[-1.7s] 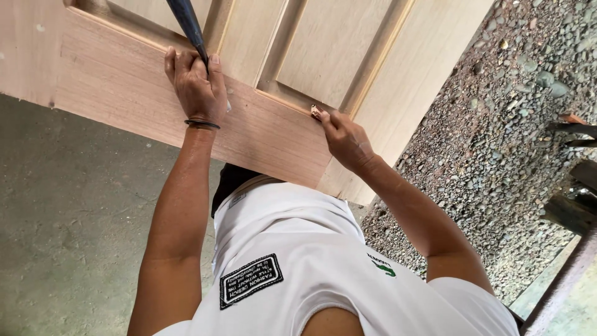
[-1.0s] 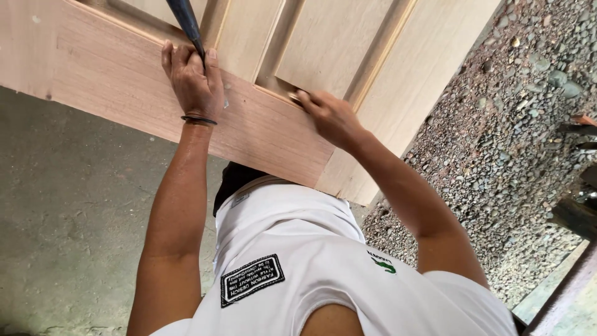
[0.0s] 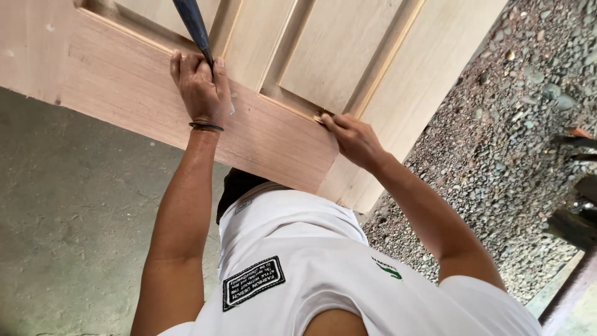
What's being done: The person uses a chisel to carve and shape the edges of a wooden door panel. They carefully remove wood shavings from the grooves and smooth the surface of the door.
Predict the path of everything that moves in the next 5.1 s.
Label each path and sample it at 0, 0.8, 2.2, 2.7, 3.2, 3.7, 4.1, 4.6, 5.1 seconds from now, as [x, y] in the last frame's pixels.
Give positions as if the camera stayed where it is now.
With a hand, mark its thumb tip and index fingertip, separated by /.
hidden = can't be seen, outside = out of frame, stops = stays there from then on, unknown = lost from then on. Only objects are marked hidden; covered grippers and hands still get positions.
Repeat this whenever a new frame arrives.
chisel with dark blue handle: [201, 42] [202, 39] [198, 39] [195, 31] [172, 2] outside [183, 6] [204, 17] [292, 21]
folded reddish-brown sandpaper: [321, 121] [289, 103] [287, 101] [273, 74] [318, 72] stops
left hand: [218, 58]/[216, 68] [221, 58]/[220, 71] [222, 58]/[215, 72] [220, 58]/[214, 71] [187, 41]/[191, 67] [177, 30]/[171, 63] [187, 43]/[176, 69] [204, 56]/[195, 73] [268, 70]/[262, 70]
right hand: [328, 125]/[318, 112] [290, 102]/[290, 108] [289, 103]/[296, 102] [272, 79]/[282, 84] [309, 70]/[326, 52] [254, 103]/[250, 93] [253, 86]/[253, 85] [271, 67]/[266, 80] outside

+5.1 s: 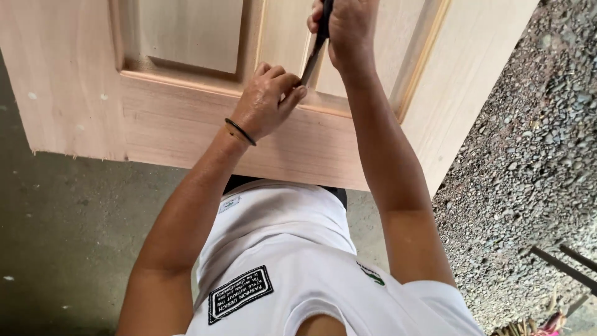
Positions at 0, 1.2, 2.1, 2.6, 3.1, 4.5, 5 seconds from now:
chisel with dark blue handle: [323, 33] [313, 42] [303, 51] [298, 60] [301, 58] [293, 50] [298, 56]
left hand: [306, 89]/[299, 89] [306, 86]/[304, 88] [303, 87]/[297, 91] [294, 88]/[292, 94] [297, 86]/[292, 94] [295, 83]/[291, 91] [293, 88]/[291, 91]
right hand: outside outside/[313, 14] [295, 33]/[296, 38] unknown

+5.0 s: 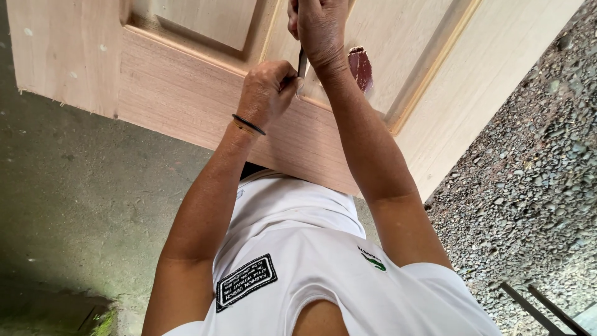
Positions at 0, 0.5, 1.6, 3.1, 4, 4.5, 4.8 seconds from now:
chisel with dark blue handle: [303, 49] [290, 55] [454, 88] [436, 224] [447, 232] [448, 232] [455, 237]
left hand: [293, 81]/[291, 83] [291, 79]/[288, 78] [293, 112]/[291, 111] [340, 89]/[339, 77] [381, 147]/[395, 127] [389, 156]/[408, 128] [396, 131]/[402, 126]
right hand: outside/[307, 13] outside/[271, 4] [495, 54]/[473, 53] [484, 245]/[473, 223] [483, 255]/[475, 238] [483, 256]/[478, 237] [494, 268]/[488, 244]

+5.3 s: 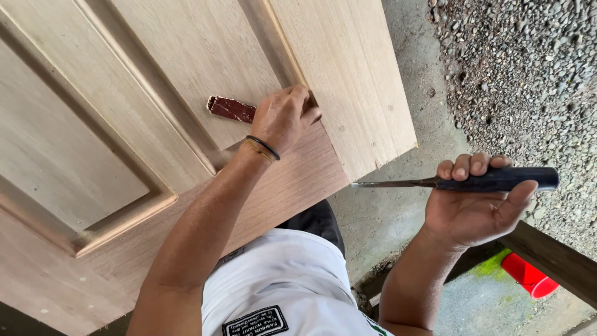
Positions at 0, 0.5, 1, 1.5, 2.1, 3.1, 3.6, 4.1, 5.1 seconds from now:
chisel with dark blue handle: [454, 182] [451, 193] [459, 204] [446, 205] [442, 210] [431, 50] [354, 64] [343, 107] [320, 126]
folded reddish-brown sandpaper: [232, 110] [232, 110] [232, 110] [232, 110] [249, 107] [193, 38] stops
left hand: [319, 112]/[306, 106] [314, 122]/[314, 113] [292, 150]/[291, 141] [219, 152]/[209, 153] [252, 123]/[235, 108] [271, 128]/[223, 154] [278, 121]/[244, 140] [340, 94]/[307, 115] [309, 119]/[281, 139]
right hand: [529, 190]/[497, 165] [530, 204]/[497, 177] [537, 217]/[504, 191] [521, 216]/[490, 191] [551, 218]/[496, 187] [515, 21]/[504, 32] [424, 73]/[381, 84] [372, 102]/[342, 94] [348, 130]/[322, 129]

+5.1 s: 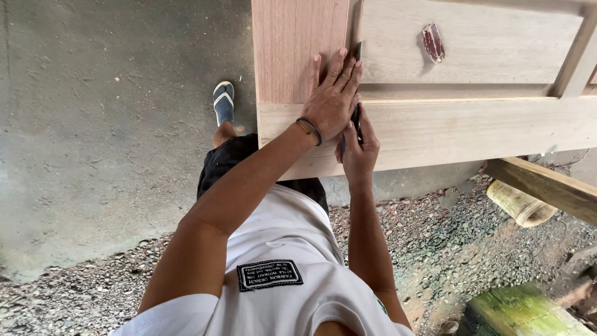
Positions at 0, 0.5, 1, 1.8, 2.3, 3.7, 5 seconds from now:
chisel with dark blue handle: [356, 101] [357, 99] [360, 87] [364, 77] [382, 100] outside outside
left hand: [359, 94]/[360, 62] [360, 88]/[363, 56] [361, 78]/[364, 44] [366, 66]/[369, 29] [363, 60]/[347, 37] [287, 36]/outside [287, 39]/outside
right hand: [348, 122]/[356, 101] [348, 116]/[358, 92] [351, 105]/[361, 82] [357, 100]/[368, 79] [393, 129]/[386, 108] outside outside

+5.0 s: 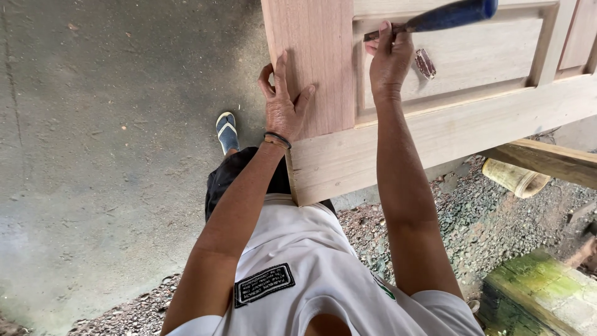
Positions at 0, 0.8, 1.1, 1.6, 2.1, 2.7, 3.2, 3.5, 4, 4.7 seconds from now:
chisel with dark blue handle: [422, 22] [444, 38] [431, 24] [429, 80] [452, 134] [385, 181] [376, 161] [376, 155] stops
left hand: [313, 87]/[283, 55] [314, 86]/[283, 55] [313, 86]/[283, 55] [316, 83]/[289, 54] [379, 115]/[364, 81] [382, 137]/[383, 146] [380, 143]/[370, 120] [380, 142]/[368, 117] [376, 139]/[369, 116] [375, 137]/[367, 112]
right hand: [386, 23]/[379, 30] [406, 31]/[396, 36] [391, 22]/[385, 30] [401, 67]/[399, 64] [425, 114]/[425, 111] [375, 180]/[390, 159] [380, 177]/[380, 158] [379, 171]/[380, 154] [373, 171]/[376, 153] [372, 169]/[374, 151]

